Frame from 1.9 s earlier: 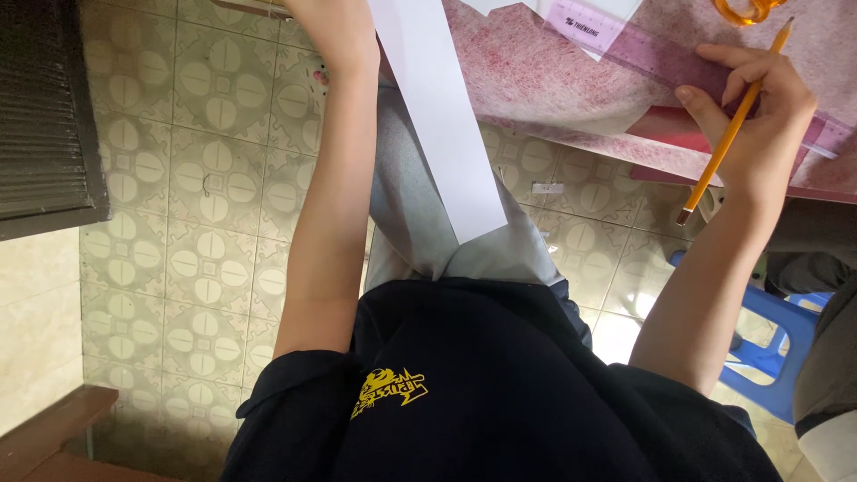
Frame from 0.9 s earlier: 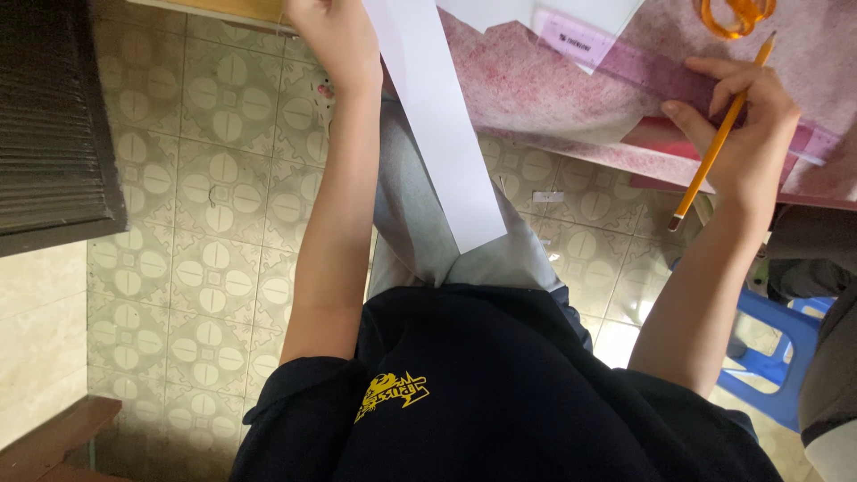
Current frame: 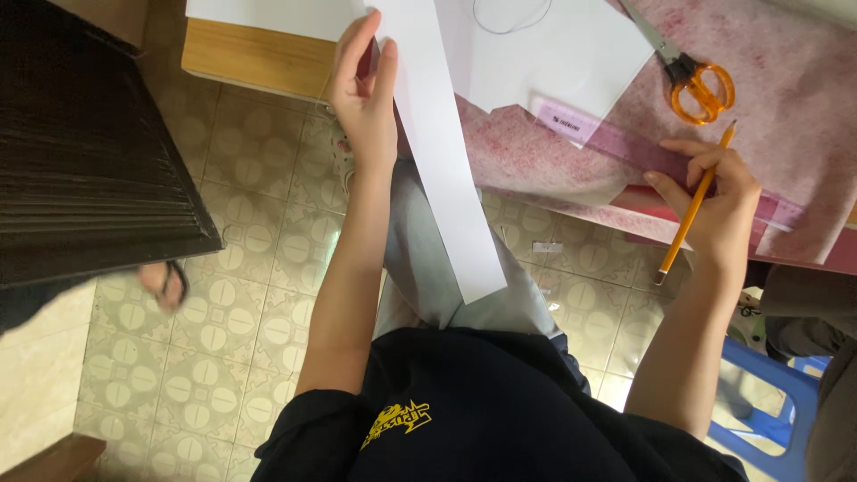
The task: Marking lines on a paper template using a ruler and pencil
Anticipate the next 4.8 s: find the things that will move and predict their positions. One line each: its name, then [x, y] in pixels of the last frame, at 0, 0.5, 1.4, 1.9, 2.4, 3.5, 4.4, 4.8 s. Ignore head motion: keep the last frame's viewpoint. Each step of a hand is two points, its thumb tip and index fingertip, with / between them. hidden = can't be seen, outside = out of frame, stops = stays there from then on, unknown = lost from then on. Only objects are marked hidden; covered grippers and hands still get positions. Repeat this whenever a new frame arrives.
long white paper strip: [434, 137] [488, 190] [513, 241] [518, 235] [521, 245] [518, 258] [508, 265] [510, 268]
pink transparent ruler: [666, 163] [664, 160] [648, 157] [643, 148] [643, 149] [651, 164] [697, 197] [701, 183]
orange pencil: [696, 202] [709, 197] [679, 191] [671, 185] [669, 187] [623, 249] [585, 236] [599, 232]
left hand: [392, 49]/[379, 20] [468, 164]/[464, 134] [496, 201]/[483, 136] [501, 166]/[491, 122] [512, 167]/[502, 117] [498, 178]/[492, 143] [497, 177]/[492, 156] [504, 183]/[500, 171]
right hand: [650, 175]/[695, 185] [652, 173]/[710, 176] [626, 161]/[675, 175] [615, 155]/[660, 169] [614, 157]/[655, 171] [599, 197]/[629, 231] [540, 179]/[549, 172] [552, 174]/[559, 169]

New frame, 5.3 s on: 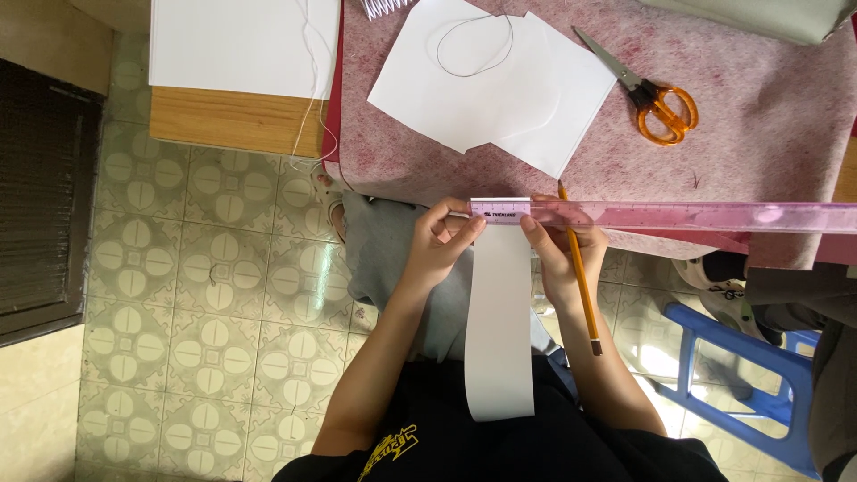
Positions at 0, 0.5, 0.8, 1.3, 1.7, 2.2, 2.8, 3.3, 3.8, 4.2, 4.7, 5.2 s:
long white paper strip: [499, 308] [500, 311] [501, 311] [501, 313] [504, 313] [505, 312] [504, 313] [491, 259] [491, 272] [489, 274] [483, 275] [492, 279]
pink transparent ruler: [672, 216] [674, 221] [673, 221] [675, 222] [675, 217] [678, 215] [676, 215] [605, 118] [588, 156] [565, 167] stops
orange pencil: [580, 268] [581, 273] [579, 273] [577, 273] [580, 273] [580, 271] [579, 275] [689, 283] [625, 129] [568, 127] [591, 199] [587, 200]
left hand: [482, 219]/[476, 213] [482, 223]/[475, 219] [482, 223]/[475, 221] [482, 224]/[474, 222] [484, 227]/[475, 223] [488, 230]/[476, 221] [483, 225]/[473, 220] [458, 144]/[445, 146] [455, 166]/[425, 124] [446, 176]/[404, 130] [447, 180]/[415, 140] [451, 179]/[436, 155]
right hand: [525, 217]/[535, 214] [523, 220]/[529, 224] [524, 217]/[529, 224] [525, 220]/[530, 228] [526, 219]/[530, 223] [528, 219]/[534, 219] [525, 223]/[531, 221] [695, 217]/[672, 219] [606, 68]/[586, 53] [541, 83]/[508, 71] [533, 181]/[565, 185] [530, 179]/[566, 184]

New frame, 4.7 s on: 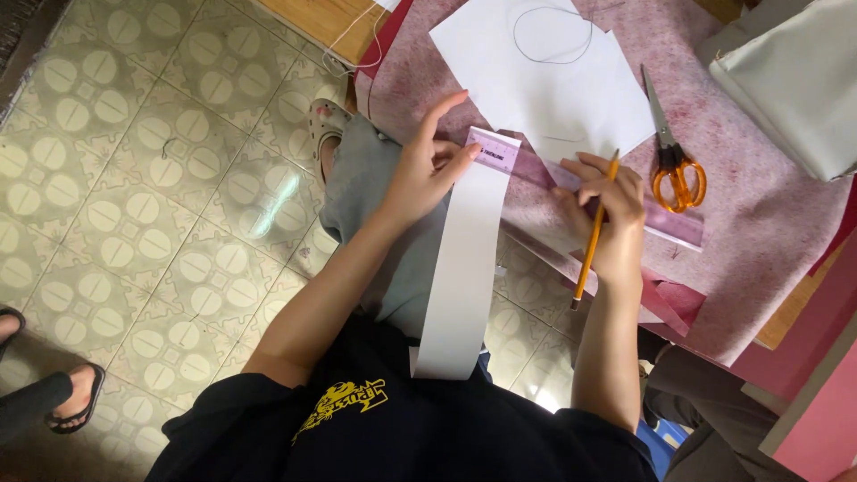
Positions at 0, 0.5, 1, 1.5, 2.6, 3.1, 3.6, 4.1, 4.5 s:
long white paper strip: [466, 257] [472, 264] [469, 275] [465, 272] [463, 267] [461, 256] [470, 249] stops
left hand: [475, 151]/[463, 98] [478, 153]/[475, 122] [468, 169]/[470, 128] [471, 171]/[469, 128] [476, 163]/[470, 117] [476, 151]/[468, 111] [474, 163]/[488, 138] [474, 159]/[487, 135] [477, 162]/[493, 139]
right hand: [552, 190]/[580, 206] [550, 186]/[581, 205] [547, 189]/[581, 207] [548, 187]/[578, 205] [547, 183]/[575, 201] [549, 184]/[576, 200] [549, 182]/[577, 189] [557, 181]/[583, 188] [567, 188]/[592, 198]

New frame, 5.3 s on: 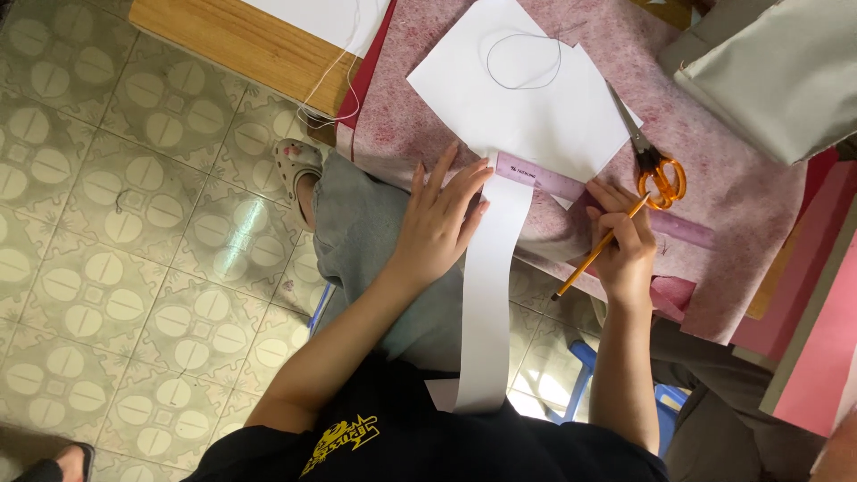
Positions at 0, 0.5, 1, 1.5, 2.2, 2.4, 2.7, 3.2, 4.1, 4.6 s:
pink transparent ruler: [605, 201] [612, 206] [616, 205] [621, 207] stops
left hand: [487, 202]/[494, 168] [483, 202]/[504, 178] [481, 203]/[501, 184] [501, 210]/[507, 176] [497, 208]/[513, 177] [500, 206]/[497, 165] [499, 203]/[500, 167] [498, 202]/[500, 166] [497, 203]/[508, 171] [498, 203]/[509, 171]

